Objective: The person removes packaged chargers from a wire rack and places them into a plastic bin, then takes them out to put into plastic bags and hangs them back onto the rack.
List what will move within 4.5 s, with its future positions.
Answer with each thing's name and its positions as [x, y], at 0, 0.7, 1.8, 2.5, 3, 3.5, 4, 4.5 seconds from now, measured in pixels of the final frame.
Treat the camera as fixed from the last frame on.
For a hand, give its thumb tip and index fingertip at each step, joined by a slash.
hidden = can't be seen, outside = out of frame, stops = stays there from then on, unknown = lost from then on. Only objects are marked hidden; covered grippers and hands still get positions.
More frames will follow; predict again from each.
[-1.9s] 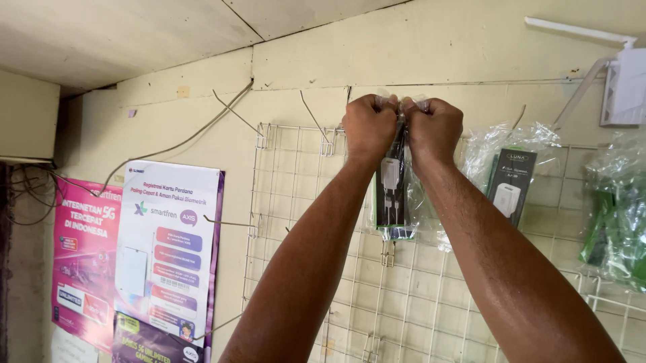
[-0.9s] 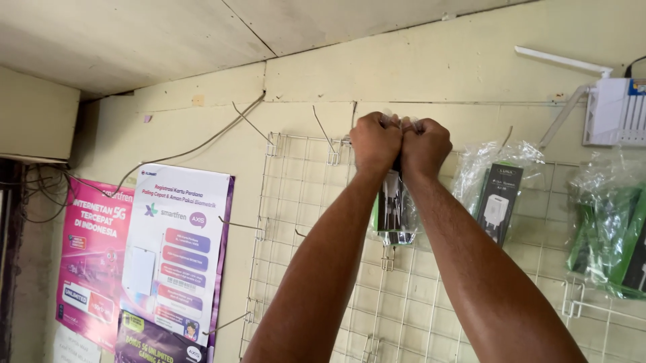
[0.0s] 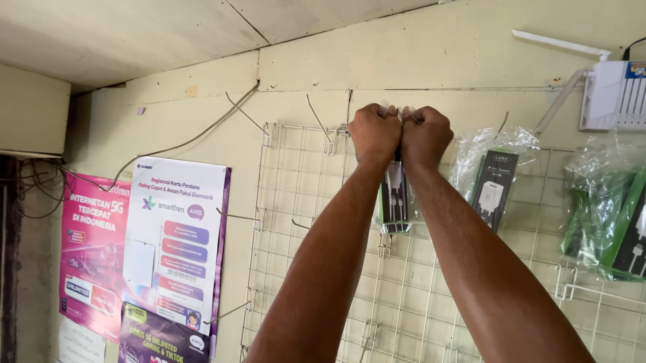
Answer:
black and green charger box in clear bag: [395, 184] [394, 183] [398, 189] [399, 195] [397, 203] [405, 201] [406, 218] hidden
left hand: [392, 110]/[389, 122] [391, 113]/[385, 130] [395, 108]/[389, 126] [398, 127]/[392, 141] [401, 135]/[392, 150] [398, 187]/[394, 185] [389, 228]/[373, 219] [372, 350]/[368, 335]
right hand: [407, 114]/[407, 122] [405, 114]/[404, 124] [405, 113]/[406, 123] [411, 130]/[420, 150] [409, 163]/[422, 169] [431, 203]/[424, 210] [427, 257]/[439, 238] outside/[401, 350]

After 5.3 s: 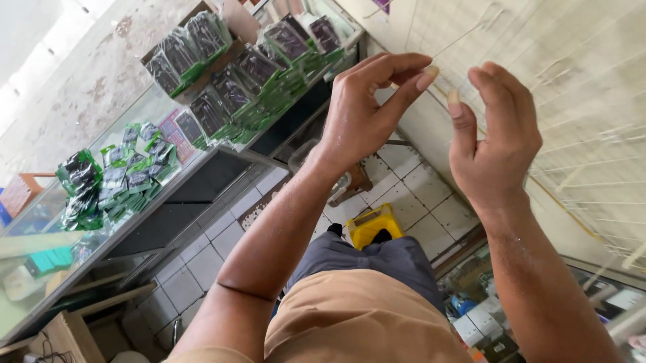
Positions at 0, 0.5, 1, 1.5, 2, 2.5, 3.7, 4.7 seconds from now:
black and green charger box in clear bag: hidden hidden hidden hidden hidden [337, 165] [333, 169] [335, 201]
black and green charger box in clear bag: hidden hidden hidden hidden hidden [330, 160] [328, 167] [333, 193]
left hand: [428, 79]/[427, 57] [346, 131]/[344, 119] [315, 155]/[314, 150] [325, 163]/[322, 154] [330, 162]/[324, 154] [331, 162]/[326, 160] [327, 167]/[330, 165] [336, 208]/[340, 191]
right hand: [453, 96]/[473, 77] [362, 142]/[365, 130] [320, 157]/[321, 150] [328, 163]/[331, 158] [333, 164]/[338, 159] [333, 167]/[340, 168] [337, 166]/[337, 168] [370, 191]/[375, 190]

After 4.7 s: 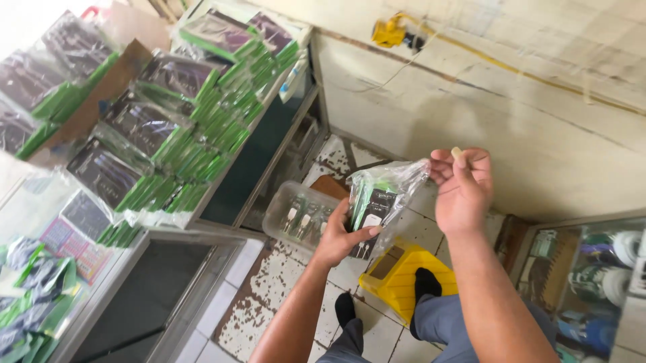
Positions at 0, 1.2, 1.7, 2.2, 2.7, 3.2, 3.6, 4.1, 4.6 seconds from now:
black and green charger box in clear bag: [376, 217] outside hidden hidden hidden hidden hidden hidden hidden
black and green charger box in clear bag: [358, 207] outside hidden hidden hidden hidden hidden hidden hidden
left hand: [377, 231]/[368, 200] outside unknown
right hand: [460, 158]/[463, 156] outside unknown

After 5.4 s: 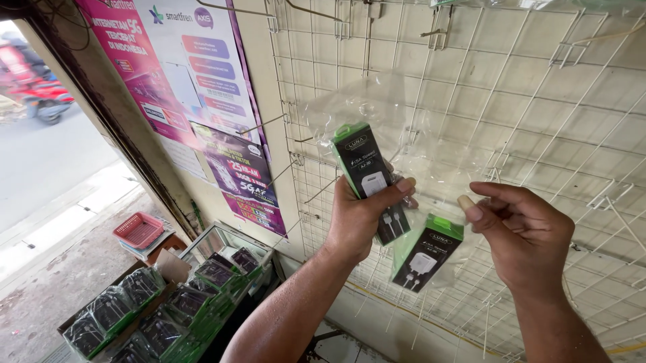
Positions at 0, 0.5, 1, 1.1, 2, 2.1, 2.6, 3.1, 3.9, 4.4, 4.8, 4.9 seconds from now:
black and green charger box in clear bag: [427, 254] [414, 248] [418, 242] [420, 233] [419, 242] [413, 242] [417, 221] [431, 195] outside outside outside outside
black and green charger box in clear bag: [370, 184] [368, 180] [357, 177] [354, 172] [379, 154] [380, 151] [351, 131] [382, 40] outside outside outside outside
left hand: [408, 185]/[399, 181] [405, 184]/[394, 177] [393, 180]/[384, 172] [391, 175]/[382, 169] [430, 175]/[411, 160] [430, 173]/[412, 158] [411, 156]/[394, 137] [437, 92]/[409, 31] outside outside outside outside
right hand: [471, 209]/[476, 187] [456, 211]/[460, 187] [450, 196]/[454, 192] [453, 189]/[455, 187] [477, 175]/[482, 152] [478, 181]/[485, 139] [451, 156]/[453, 151] [501, 88]/[498, 98] outside unknown

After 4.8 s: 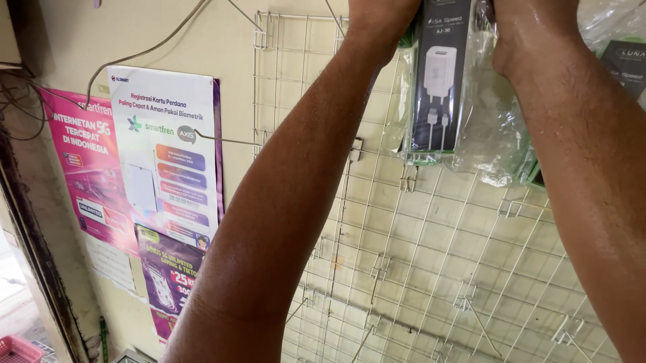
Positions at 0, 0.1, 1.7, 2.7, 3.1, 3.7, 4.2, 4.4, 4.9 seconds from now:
black and green charger box in clear bag: [439, 73] [437, 74] [456, 98] [424, 102] [445, 45] [445, 45] [445, 45] [445, 45] hidden
black and green charger box in clear bag: [408, 36] [406, 39] hidden hidden [373, 50] [403, 118] [453, 185] [425, 178] [409, 104]
left hand: outside outside/[411, 0] [460, 53]/[454, 62] [421, 24]/[410, 32] [414, 48]/[387, 31] [436, 134]/[417, 94] [393, 63]/[361, 43] [437, 65]/[432, 64] outside/[419, 8]
right hand: [468, 27]/[476, 42] [466, 33]/[475, 47] [505, 71]/[515, 76] [472, 24]/[469, 31] unknown

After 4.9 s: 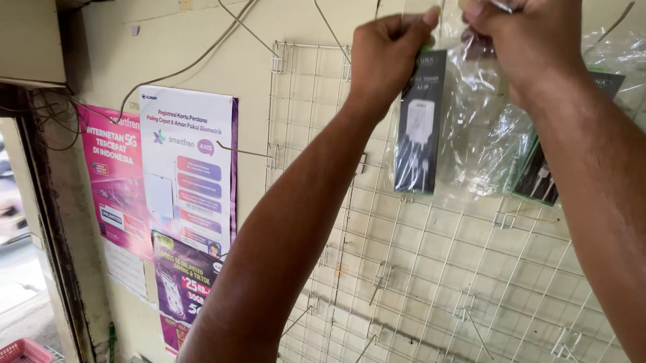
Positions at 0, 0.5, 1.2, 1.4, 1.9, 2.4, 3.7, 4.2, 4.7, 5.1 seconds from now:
black and green charger box in clear bag: [419, 123] [421, 104] [426, 119] [429, 121] [435, 124] [435, 124] hidden hidden hidden hidden
left hand: [435, 18]/[428, 43] outside/[429, 21] [449, 23]/[435, 52] [449, 31]/[433, 55] [414, 86]/[396, 82] [407, 225]/[401, 206] outside outside outside outside
right hand: [471, 5]/[469, 10] outside [474, 17]/[479, 15] [474, 26]/[476, 27] [492, 82]/[511, 65] [419, 226]/[443, 196] outside outside outside outside

